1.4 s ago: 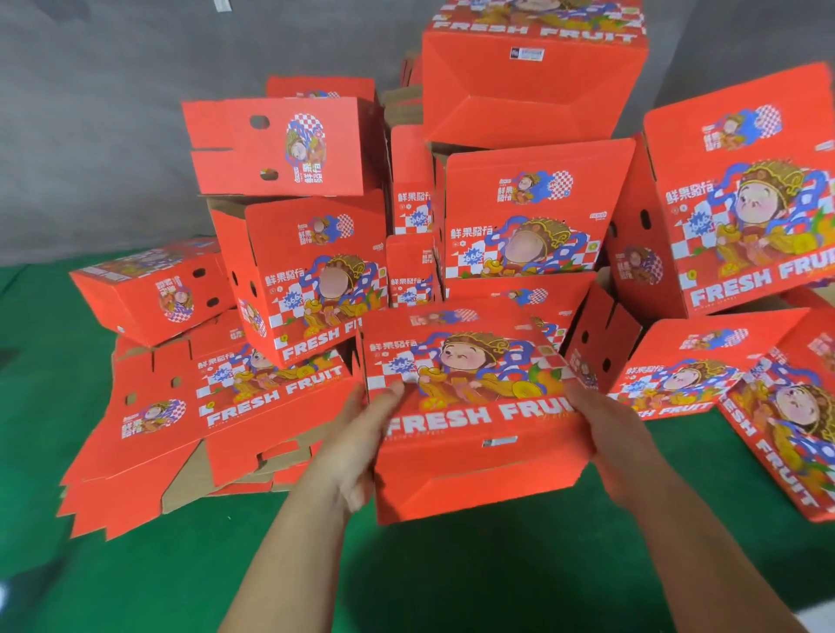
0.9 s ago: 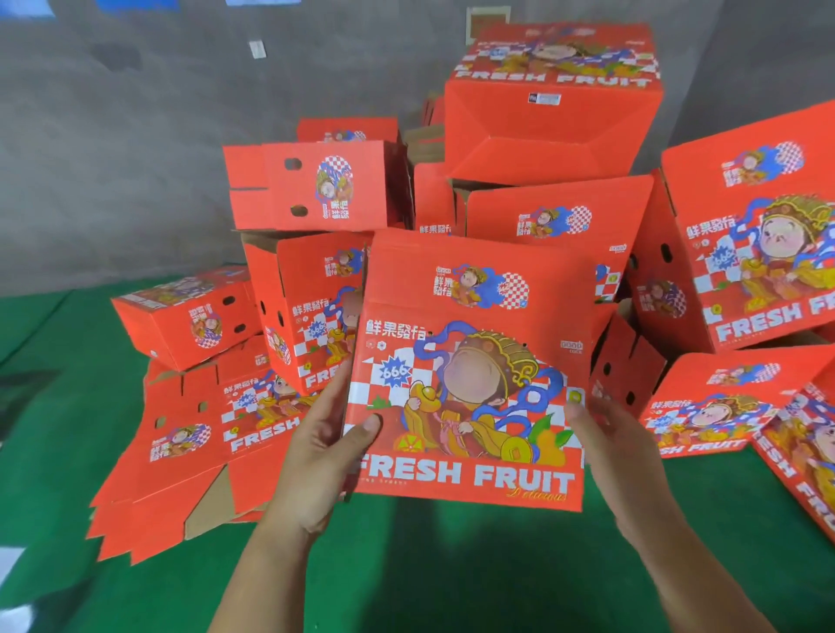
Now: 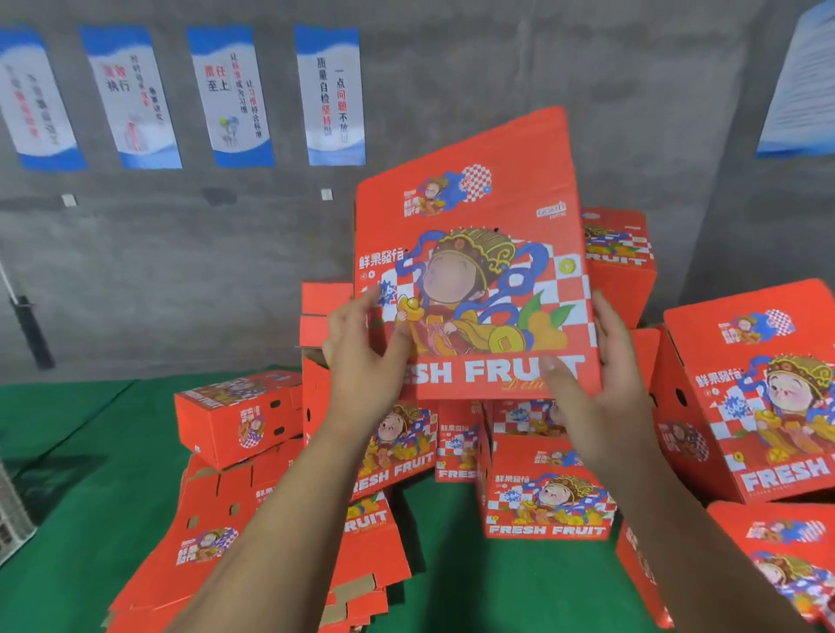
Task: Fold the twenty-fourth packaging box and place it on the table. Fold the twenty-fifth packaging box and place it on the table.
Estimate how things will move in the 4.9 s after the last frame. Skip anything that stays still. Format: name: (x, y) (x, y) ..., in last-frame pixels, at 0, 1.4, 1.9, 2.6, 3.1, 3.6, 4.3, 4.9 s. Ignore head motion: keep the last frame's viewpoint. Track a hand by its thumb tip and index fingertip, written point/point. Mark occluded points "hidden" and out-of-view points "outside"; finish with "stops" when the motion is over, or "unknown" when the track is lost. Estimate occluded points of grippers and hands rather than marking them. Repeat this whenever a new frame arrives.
red fruit packaging box: (472, 261) (450, 217) (356, 264) (364, 271) (432, 216) (434, 231) (333, 345) (333, 345)
red fruit packaging box: (235, 529) (235, 529) (235, 529) (235, 529) (235, 529) (235, 529) (235, 529) (284, 526)
left hand: (398, 331)/(379, 294) (475, 301)/(479, 274) (422, 306)/(413, 287) (388, 321)/(345, 289) (414, 259)/(412, 249) (417, 286)/(418, 275) (372, 532)/(374, 514) (352, 631)/(340, 572)
right hand: (543, 363)/(589, 299) (503, 301)/(523, 248) (459, 328)/(459, 286) (404, 350)/(413, 318) (442, 271)/(450, 231) (439, 294)/(442, 258) (391, 533)/(384, 499) (397, 549)/(399, 548)

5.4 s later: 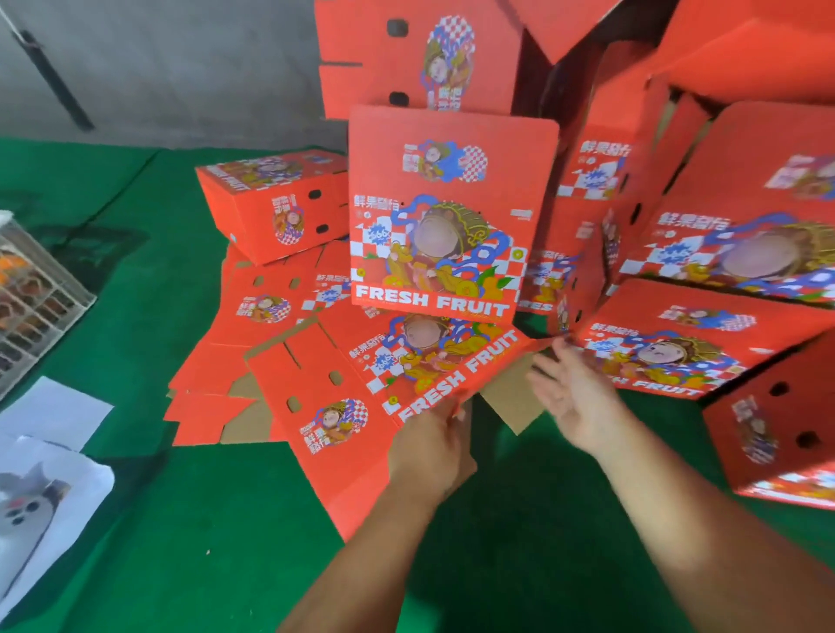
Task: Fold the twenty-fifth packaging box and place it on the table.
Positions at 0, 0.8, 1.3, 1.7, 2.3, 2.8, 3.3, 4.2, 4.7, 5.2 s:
red fruit packaging box: (398, 385) outside outside outside outside outside outside outside (743, 553) (674, 519)
left hand: (462, 420)/(463, 407) (587, 399)/(608, 397) (525, 362)/(473, 319) (464, 368)/(502, 368) (521, 447)/(480, 381) (531, 432)/(519, 401) (509, 430)/(506, 448) (537, 402)/(538, 374) (499, 412)/(492, 362) (541, 389)/(522, 319)
right hand: (548, 344)/(543, 347) (595, 486)/(632, 441) (736, 494)/(723, 465) (760, 492)/(740, 466) (736, 468)/(713, 451) (716, 452)/(726, 451) (718, 459)/(723, 451) (833, 473)/(798, 507) (738, 465)/outside (701, 485)/(698, 441)

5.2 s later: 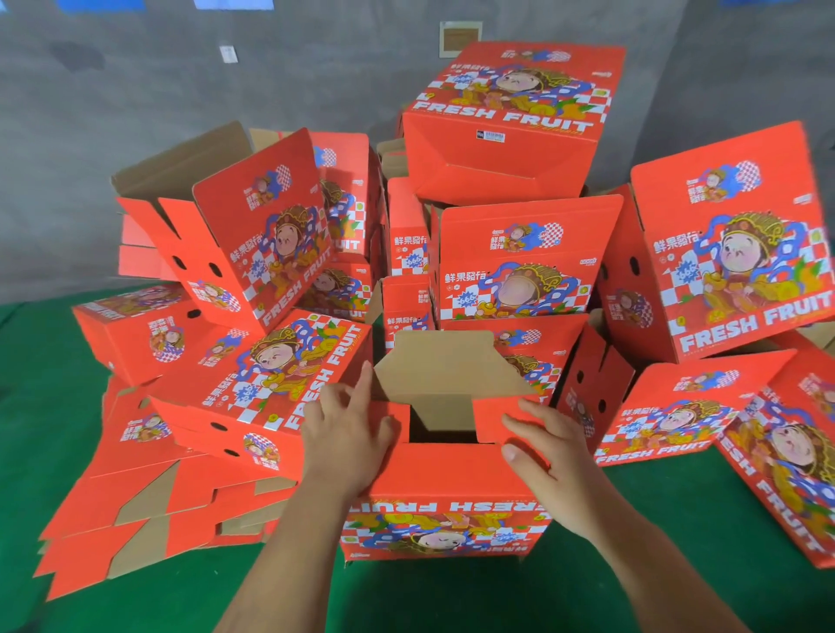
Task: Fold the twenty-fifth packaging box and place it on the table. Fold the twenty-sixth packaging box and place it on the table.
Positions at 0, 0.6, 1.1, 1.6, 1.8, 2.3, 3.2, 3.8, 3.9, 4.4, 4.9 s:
red fruit packaging box: (446, 457) (454, 482) (477, 450) (500, 385) (479, 373) (410, 321) (310, 212) (330, 255) stops
red fruit packaging box: (150, 476) (150, 476) (150, 476) (150, 476) (150, 476) (150, 476) (150, 476) (150, 476) (150, 476) (150, 476) (283, 455)
red fruit packaging box: (261, 389) (261, 389) (261, 389) (261, 389) (261, 389) (261, 389) (261, 389) (261, 389) (258, 384) (278, 362) (311, 370)
left hand: (391, 414)/(366, 366) (420, 457)/(380, 403) (362, 380)/(371, 390) (371, 425)/(364, 340) (358, 392)/(346, 337) (352, 365)/(328, 324) (305, 285)/(279, 267) (248, 421)/(221, 438) (280, 424)/(283, 428) (318, 398)/(311, 381) (305, 424)/(283, 392)
right hand: (510, 449)/(504, 419) (486, 450)/(525, 392) (572, 358)/(566, 396) (588, 396)/(550, 405) (563, 402)/(540, 396) (395, 423)/(485, 332) (344, 327)/(332, 254) (320, 409)/(334, 399) (309, 438)/(313, 431) (324, 465)/(345, 449) (412, 430)/(416, 431)

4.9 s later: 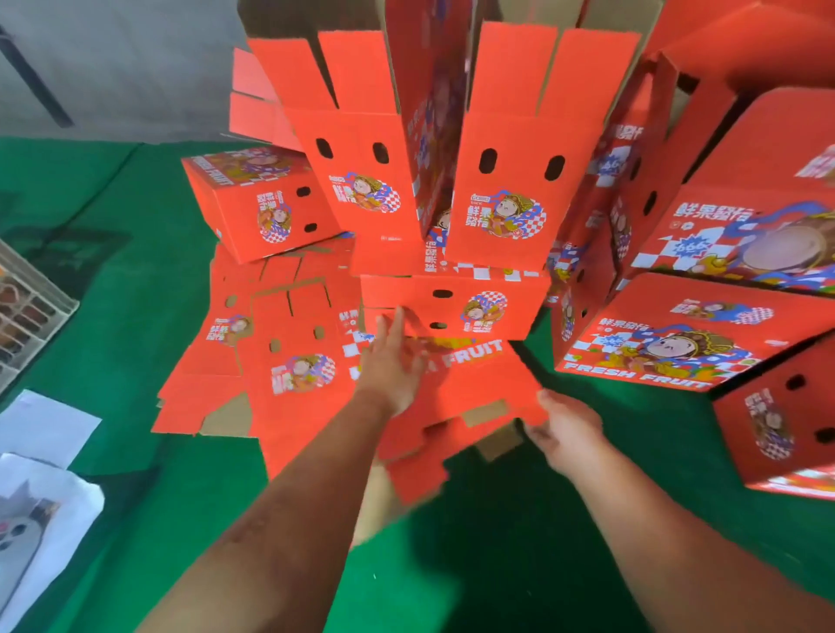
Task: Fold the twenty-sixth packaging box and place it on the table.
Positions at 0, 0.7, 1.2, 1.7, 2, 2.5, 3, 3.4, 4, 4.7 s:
red fruit packaging box: (431, 463) (468, 556) (474, 457) (512, 450) (507, 482) (575, 537) (695, 478) (656, 441) (794, 421) (797, 481)
red fruit packaging box: (391, 385) (459, 428) (396, 377) (399, 386) stops
left hand: (419, 356)/(397, 310) (551, 527)/(531, 421) (383, 444)/(381, 411) (521, 566)/(527, 481) (506, 499)/(525, 480) (597, 497)/(608, 481) (591, 405)/(623, 405) (584, 434)/(572, 434) outside (713, 468)/(694, 434)
right hand: (540, 392)/(542, 392) (628, 441)/(632, 431) (618, 456)/(614, 450) (679, 464)/(681, 459) (725, 471)/(733, 459) (601, 616)/(588, 537) outside/(830, 505) outside (821, 464)/outside outside

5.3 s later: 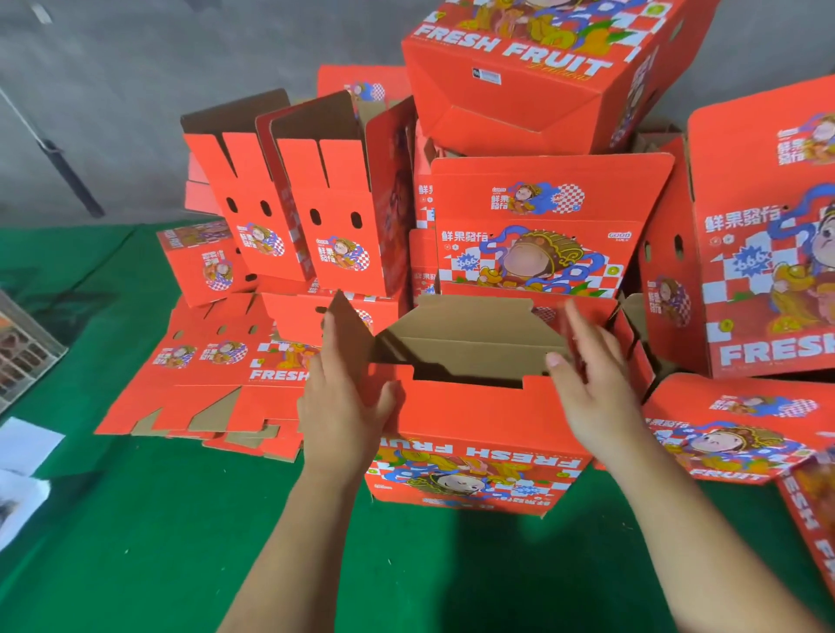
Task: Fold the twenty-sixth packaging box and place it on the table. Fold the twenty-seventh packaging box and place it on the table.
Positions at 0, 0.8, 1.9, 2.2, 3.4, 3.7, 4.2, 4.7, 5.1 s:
red fruit packaging box: (470, 405) (475, 407) (501, 452) (513, 459) (744, 484) (825, 481) (826, 474) (731, 471) (731, 471)
left hand: (392, 381)/(343, 329) (426, 369)/(419, 330) (385, 362)/(395, 377) (388, 425)/(362, 391) (586, 543)/(588, 462) (641, 523)/(664, 498) (713, 458)/(677, 417) (571, 474)/(577, 466) (399, 437)/(405, 429)
right hand: (556, 354)/(568, 303) (524, 394)/(522, 374) (596, 364)/(575, 370) (595, 460)/(574, 417) (656, 547)/(767, 540) (655, 500)/(809, 527) (634, 499)/(794, 529) (573, 471)/(566, 480) (415, 437)/(401, 438)

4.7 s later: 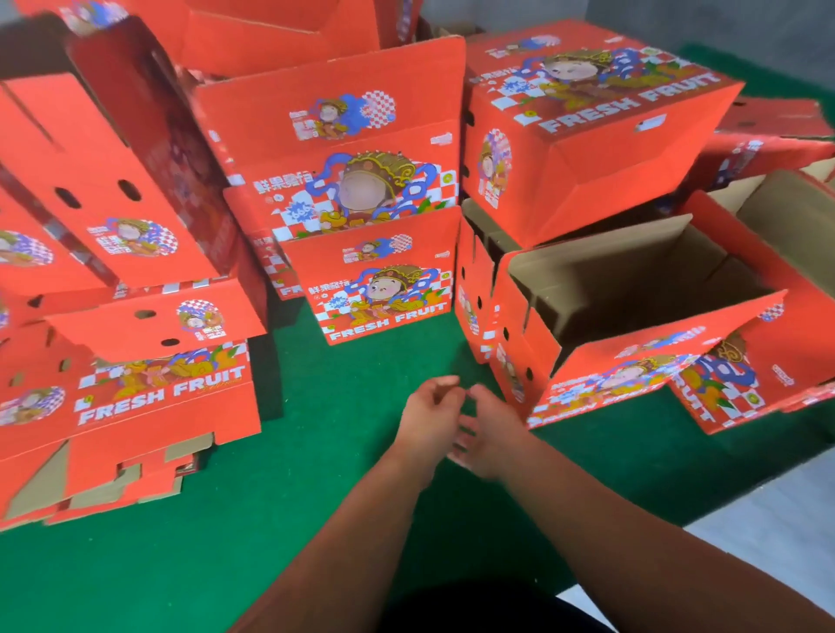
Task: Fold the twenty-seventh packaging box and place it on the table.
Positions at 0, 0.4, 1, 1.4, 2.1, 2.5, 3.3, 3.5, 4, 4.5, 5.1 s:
red fruit packaging box: (124, 411) (124, 411) (138, 404) (264, 417) (342, 429) (344, 435) (280, 354) (276, 340) (268, 308) (322, 279) (281, 357)
left hand: (454, 393)/(459, 383) (279, 424)/(284, 413) (240, 407)/(228, 390) (230, 370)/(198, 345) (264, 447)/(241, 419) (317, 595)/(278, 511) (237, 445)/(167, 419) (215, 424)/(179, 409) (181, 392)/(187, 388) (252, 414)/(270, 329) (238, 467)/(222, 388)
right hand: (458, 388)/(456, 398) (297, 416)/(282, 424) (246, 402)/(244, 405) (364, 346)/(366, 350) (422, 297)/(419, 314) (413, 302)/(448, 309) (309, 382)/(304, 336) (291, 381)/(286, 338) (139, 404)/(262, 256) (153, 433)/(180, 375) (148, 480)/(187, 392)

